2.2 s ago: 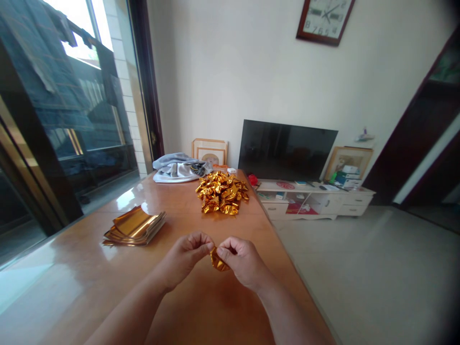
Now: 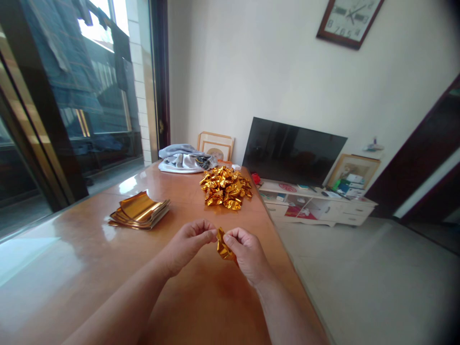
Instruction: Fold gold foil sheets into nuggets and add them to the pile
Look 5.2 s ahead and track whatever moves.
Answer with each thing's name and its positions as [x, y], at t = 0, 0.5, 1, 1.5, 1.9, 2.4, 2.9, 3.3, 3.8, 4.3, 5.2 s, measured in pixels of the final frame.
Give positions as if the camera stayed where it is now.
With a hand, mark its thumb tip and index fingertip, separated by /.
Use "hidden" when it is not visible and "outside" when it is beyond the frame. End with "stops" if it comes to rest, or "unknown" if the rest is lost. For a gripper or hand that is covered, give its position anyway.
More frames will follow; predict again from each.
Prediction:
folded gold foil piece: [224, 246] [223, 243] [223, 239] [223, 237] [223, 239] [223, 241] [223, 242] [222, 246] stops
left hand: [218, 233]/[217, 238] [219, 231]/[217, 240] [221, 230]/[217, 235] [221, 232]/[221, 236] [222, 232]/[224, 235] [224, 232]/[225, 235] [225, 234]/[223, 240] [225, 234]/[224, 240] [224, 236]/[222, 242] [223, 238]/[222, 240] [214, 222]/[217, 236]

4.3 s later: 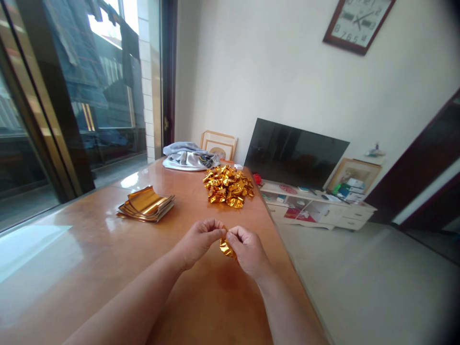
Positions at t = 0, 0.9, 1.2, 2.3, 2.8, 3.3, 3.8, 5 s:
left hand: [227, 232]/[225, 234] [219, 217]/[221, 230] [222, 222]/[217, 225] [224, 231]/[221, 235] [229, 227]/[224, 239] [223, 221]/[221, 234] [225, 227]/[223, 231] [225, 227]/[224, 232]

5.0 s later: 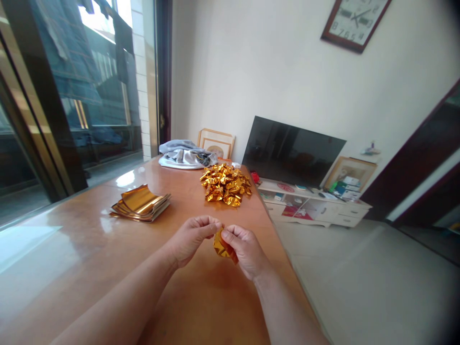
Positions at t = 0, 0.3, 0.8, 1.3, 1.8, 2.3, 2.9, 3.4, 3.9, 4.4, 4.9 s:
folded gold foil piece: [222, 244] [221, 242] [220, 240] [217, 231] [217, 227] [187, 242] outside hidden hidden hidden hidden
left hand: [221, 226]/[220, 231] [223, 224]/[219, 235] [221, 223]/[217, 233] [216, 215]/[214, 226] [222, 212]/[214, 220] [180, 224]/[179, 234] outside unknown
right hand: [223, 233]/[223, 242] [223, 231]/[222, 239] [223, 231]/[223, 241] [226, 228]/[225, 238] [226, 230]/[222, 233] [202, 243]/[202, 246] outside unknown

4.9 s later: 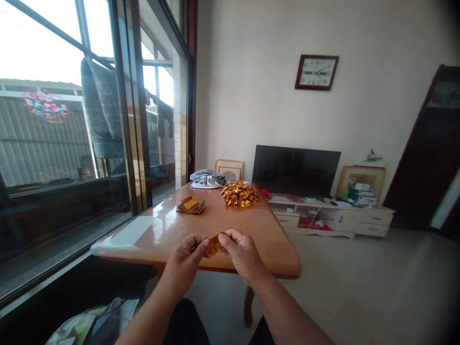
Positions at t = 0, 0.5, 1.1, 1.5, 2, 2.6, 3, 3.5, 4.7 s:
folded gold foil piece: [213, 245] [215, 249] [212, 239] [215, 236] [217, 240] [218, 247] [220, 251] [221, 257] [217, 246]
left hand: [211, 242]/[211, 248] [216, 246]/[216, 250] [211, 239]/[212, 239] [217, 241]/[217, 238] [217, 243]/[218, 240] [217, 245]/[218, 246] [219, 246]/[220, 249] [223, 249]/[221, 257] [218, 244]/[218, 247]
right hand: [221, 237]/[218, 244] [221, 238]/[220, 248] [223, 240]/[215, 235] [223, 238]/[218, 233] [223, 238]/[219, 237] [223, 240]/[221, 242] [225, 242]/[223, 246] [227, 241]/[227, 250] [225, 243]/[220, 241]

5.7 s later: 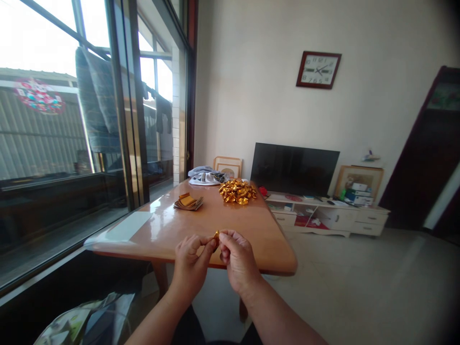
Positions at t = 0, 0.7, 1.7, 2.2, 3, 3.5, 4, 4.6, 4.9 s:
folded gold foil piece: [216, 241] [210, 245] [214, 256] [214, 256] [217, 254] [215, 254] [217, 258] [219, 259] [218, 254]
left hand: [217, 244]/[216, 245] [206, 241]/[209, 244] [214, 250]/[211, 255] [213, 249]/[212, 255] [215, 248]/[214, 255] [214, 248]/[214, 254] [218, 252]/[218, 255] [219, 249]/[221, 256] [205, 238]/[220, 246]
right hand: [222, 236]/[220, 237] [222, 237]/[219, 237] [220, 245]/[221, 243] [222, 241]/[221, 245] [225, 234]/[224, 246] [219, 243]/[220, 248] [222, 242]/[222, 248] [222, 240]/[223, 249] [227, 236]/[228, 245]

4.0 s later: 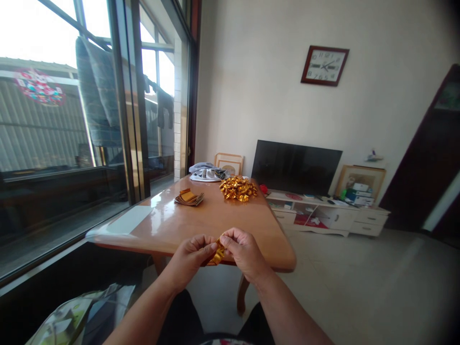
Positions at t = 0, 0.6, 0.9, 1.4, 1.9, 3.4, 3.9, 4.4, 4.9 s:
folded gold foil piece: [217, 253] [219, 254] [218, 249] [225, 243] [224, 244] [222, 235] [220, 237] [220, 233] [219, 233]
left hand: [219, 247]/[218, 250] [219, 244]/[221, 251] [206, 233]/[221, 241] [217, 246]/[215, 257] [215, 247]/[212, 259] [214, 239]/[215, 236] [213, 237]/[214, 236] [213, 240]/[213, 233] [212, 237]/[212, 231]
right hand: [223, 238]/[222, 243] [222, 236]/[223, 245] [228, 231]/[229, 241] [234, 227]/[235, 236] [236, 229]/[238, 239] [232, 235]/[235, 234] [230, 240]/[231, 236] [230, 238]/[226, 234] [229, 239]/[226, 231]

